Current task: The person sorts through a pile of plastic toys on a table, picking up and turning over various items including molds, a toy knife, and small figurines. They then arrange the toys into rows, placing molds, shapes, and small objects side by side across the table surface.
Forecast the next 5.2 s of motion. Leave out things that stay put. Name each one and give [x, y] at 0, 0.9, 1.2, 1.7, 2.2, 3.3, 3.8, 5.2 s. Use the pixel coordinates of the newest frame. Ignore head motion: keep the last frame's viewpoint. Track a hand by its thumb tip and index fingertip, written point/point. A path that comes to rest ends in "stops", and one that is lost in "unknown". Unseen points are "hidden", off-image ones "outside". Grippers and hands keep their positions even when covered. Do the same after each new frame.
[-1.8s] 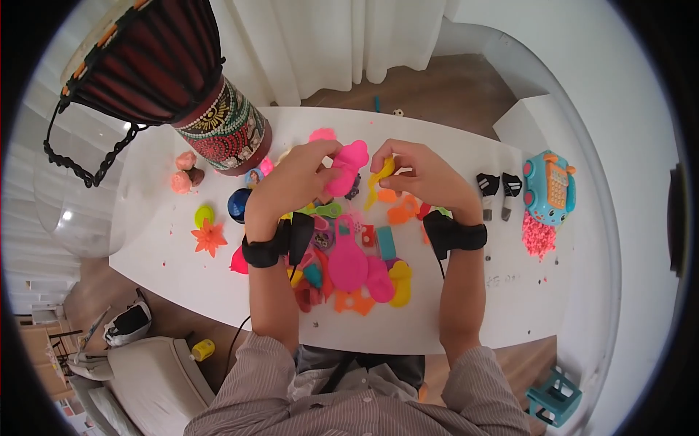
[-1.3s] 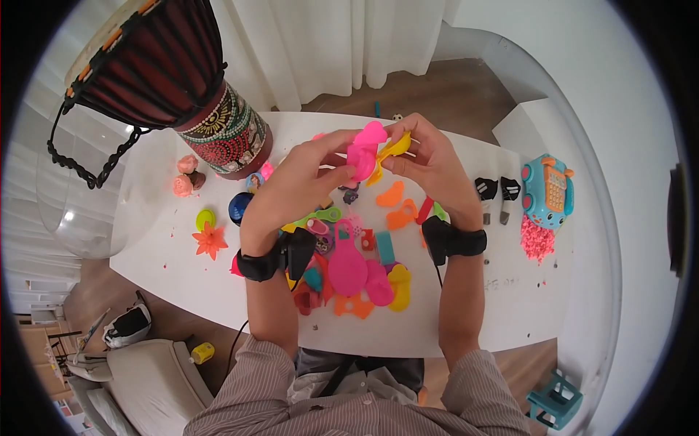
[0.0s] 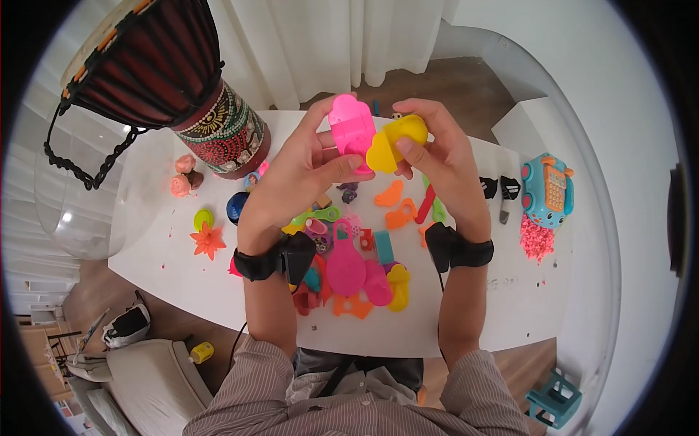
pink plastic mold: [353, 131] [327, 182] [320, 185] [326, 180] [325, 181] [307, 194] [282, 182] [297, 186]
yellow plastic mold: [395, 143] [345, 210] [345, 210] [345, 210] [345, 210] [345, 210] [342, 217] [371, 213]
flat orange plastic cutout: [389, 194] [389, 194] [389, 194] [369, 198] [369, 198] hidden hidden hidden
left hand: [365, 162]/[356, 106] [308, 184]/[321, 165] [311, 191]/[314, 178] [331, 196]/[332, 163] [326, 202]/[329, 172] [304, 201]/[311, 174] [277, 186]/[279, 163] [294, 180]/[302, 158]
right hand: [396, 145]/[397, 111] [373, 195]/[364, 175] [406, 208]/[398, 182] [387, 203]/[382, 187] [432, 184]/[429, 158] [370, 209]/[361, 196] [343, 233]/[332, 195] [367, 220]/[351, 205]

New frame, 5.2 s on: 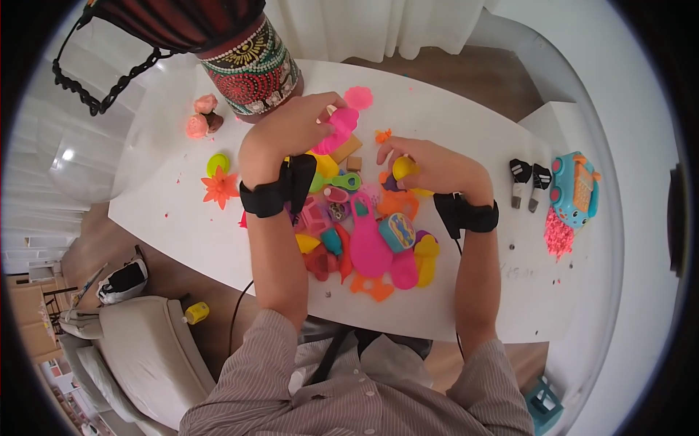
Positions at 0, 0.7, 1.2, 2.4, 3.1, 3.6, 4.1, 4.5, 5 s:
pink plastic mold: [336, 130] [346, 143] stops
yellow plastic mold: [408, 174] [409, 176] [399, 168] [387, 179] [397, 173] [396, 170] [383, 174] stops
small dark purple figurine: [387, 137] [387, 137] [387, 137] [354, 142] [365, 154] [366, 163] stops
left hand: [331, 126]/[341, 105] [323, 135]/[338, 116] [365, 158]/[373, 129] [346, 145]/[352, 132] [352, 151]/[354, 142] [371, 150]/[371, 129] [379, 163]/[378, 147] [385, 164]/[388, 151] [382, 162]/[388, 150]
right hand: [404, 181]/[389, 162] [404, 175]/[384, 164] [390, 158]/[383, 153] [395, 172]/[377, 153] [406, 166]/[388, 144] [413, 164]/[388, 143] [424, 173]/[413, 141] [433, 255]/[431, 234] [441, 251]/[427, 230]

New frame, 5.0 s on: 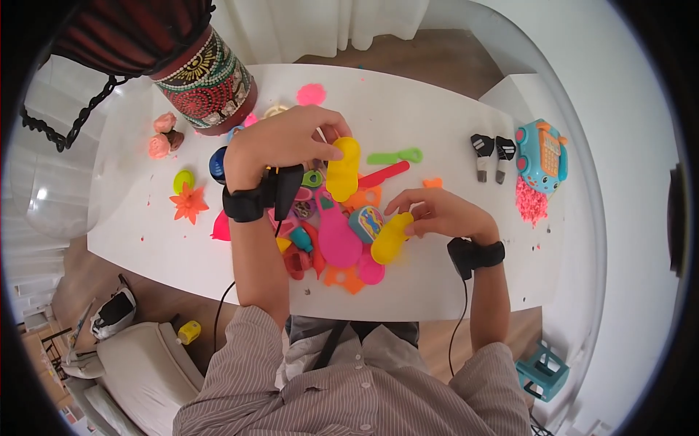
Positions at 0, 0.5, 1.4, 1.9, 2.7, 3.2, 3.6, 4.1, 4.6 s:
yellow plastic mold: [343, 169] [342, 124] [333, 58] [336, 66] [353, 63] [359, 77] [361, 68] [355, 82] [341, 85]
yellow plastic mold: [392, 238] [366, 109] [389, 86] [406, 81] [402, 83] [380, 83] [379, 80] [372, 87] [368, 93]
left hand: [338, 155]/[343, 143] [327, 112]/[343, 90] [357, 77]/[360, 38] [330, 50]/[355, 35] [345, 98]/[363, 40] [352, 114]/[368, 80] [377, 102]/[377, 85] [362, 124]/[372, 77] [360, 105]/[363, 60]
right hand: [411, 234]/[393, 215] [389, 126]/[386, 117] [394, 92]/[363, 80] [407, 90]/[376, 77] [404, 91]/[362, 81] [387, 87]/[361, 85] [393, 82]/[383, 86] [391, 81]/[372, 89] [388, 84]/[366, 98]

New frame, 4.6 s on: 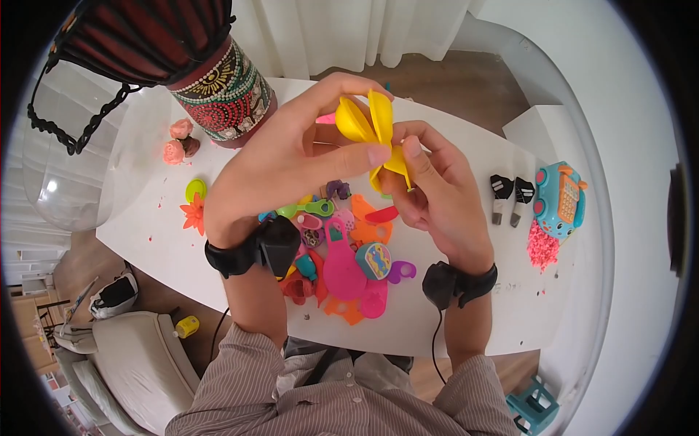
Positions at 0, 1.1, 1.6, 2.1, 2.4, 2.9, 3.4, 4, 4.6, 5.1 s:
yellow plastic mold: [358, 131] [361, 112] [365, 107] [346, 120] [353, 132] [358, 141] stops
yellow plastic mold: [388, 136] [383, 126] [381, 123] [396, 111] [461, 173] [474, 198] [474, 199] [474, 199] [474, 199] [484, 188]
small black and grey sock: [500, 194] [500, 194] [500, 194] [500, 194] [500, 194] [500, 194] [500, 176] [499, 182] [512, 179] [513, 182]
left hand: [375, 158]/[385, 102] [357, 132]/[372, 96] [376, 125]/[374, 108] [360, 119]/[348, 104] [364, 124]/[360, 94] [367, 137]/[362, 110] [360, 137]/[353, 109] stops
right hand: [409, 134]/[385, 143] [401, 146]/[403, 123] [388, 149]/[393, 149] [415, 142]/[411, 144] [473, 184]/[464, 190] [479, 216]/[485, 219] [495, 180]/[509, 168] [524, 192]/[539, 171] [506, 183]/[522, 164] [487, 178]/[488, 169]

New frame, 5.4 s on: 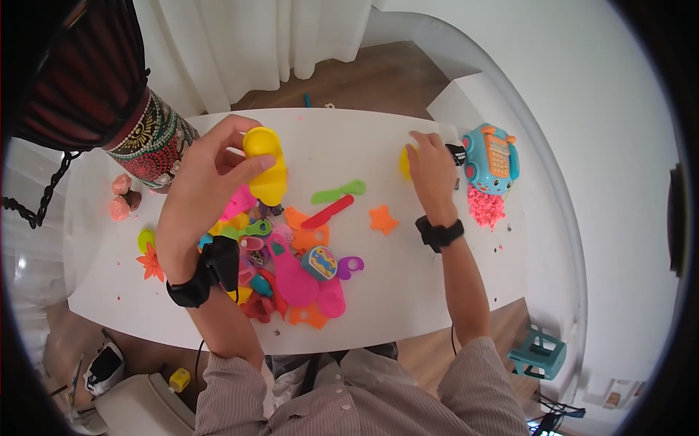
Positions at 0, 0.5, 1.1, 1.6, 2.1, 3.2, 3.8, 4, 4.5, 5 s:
yellow plastic mold: [265, 165] [330, 157] [378, 154] [378, 154] [372, 150] [366, 145] stops
red toy knife: [328, 211] [328, 211] [328, 211] [328, 211] [328, 211] [318, 199] [314, 199] [304, 148] [274, 120] [287, 131]
green toy knife: [339, 192] [339, 192] [339, 192] [339, 192] [339, 192] [332, 204] [328, 208] [320, 178] [284, 171] [263, 149]
left hand: [268, 157]/[261, 136] [290, 172]/[285, 137] [274, 173]/[269, 145] [279, 175]/[274, 147] [270, 175]/[266, 148] [275, 178]/[272, 153] [282, 182]/[278, 164] [279, 173]/[272, 137] [270, 162]/[269, 155] [248, 136]/[259, 126]
right hand: [412, 147]/[415, 134] [333, 168]/[341, 140] [390, 159]/[400, 141] [406, 168]/[408, 150] [379, 170]/[378, 156] [339, 209]/[341, 195] [336, 207]/[339, 198] [320, 169]/[324, 170] [292, 158]/[279, 157] [313, 151]/[295, 138]

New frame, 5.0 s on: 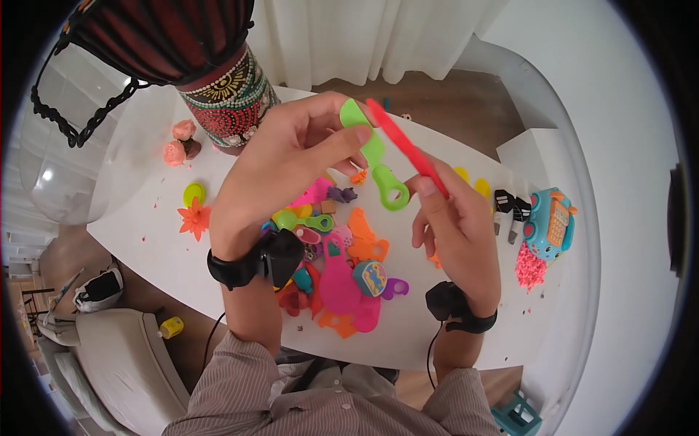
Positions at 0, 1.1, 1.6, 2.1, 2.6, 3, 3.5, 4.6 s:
red toy knife: [406, 147] [460, 132] [473, 153] [415, 151] [390, 151] [367, 194] [382, 215] [376, 219]
green toy knife: [374, 155] [365, 148] [367, 146] [377, 149] [379, 162] [385, 158] [375, 205] [354, 211]
left hand: [364, 136]/[373, 128] [357, 112]/[381, 98] [362, 115]/[383, 98] [368, 120]/[370, 103] [375, 139]/[382, 112] [384, 160]/[392, 131] [294, 97]/[295, 84] [302, 121]/[324, 114]
right hand: [426, 177]/[405, 155] [470, 161]/[442, 159] [484, 139]/[460, 186] [430, 174]/[420, 177] [406, 180]/[395, 179] [389, 187]/[381, 189] [398, 210]/[399, 209] [336, 252]/[328, 228]

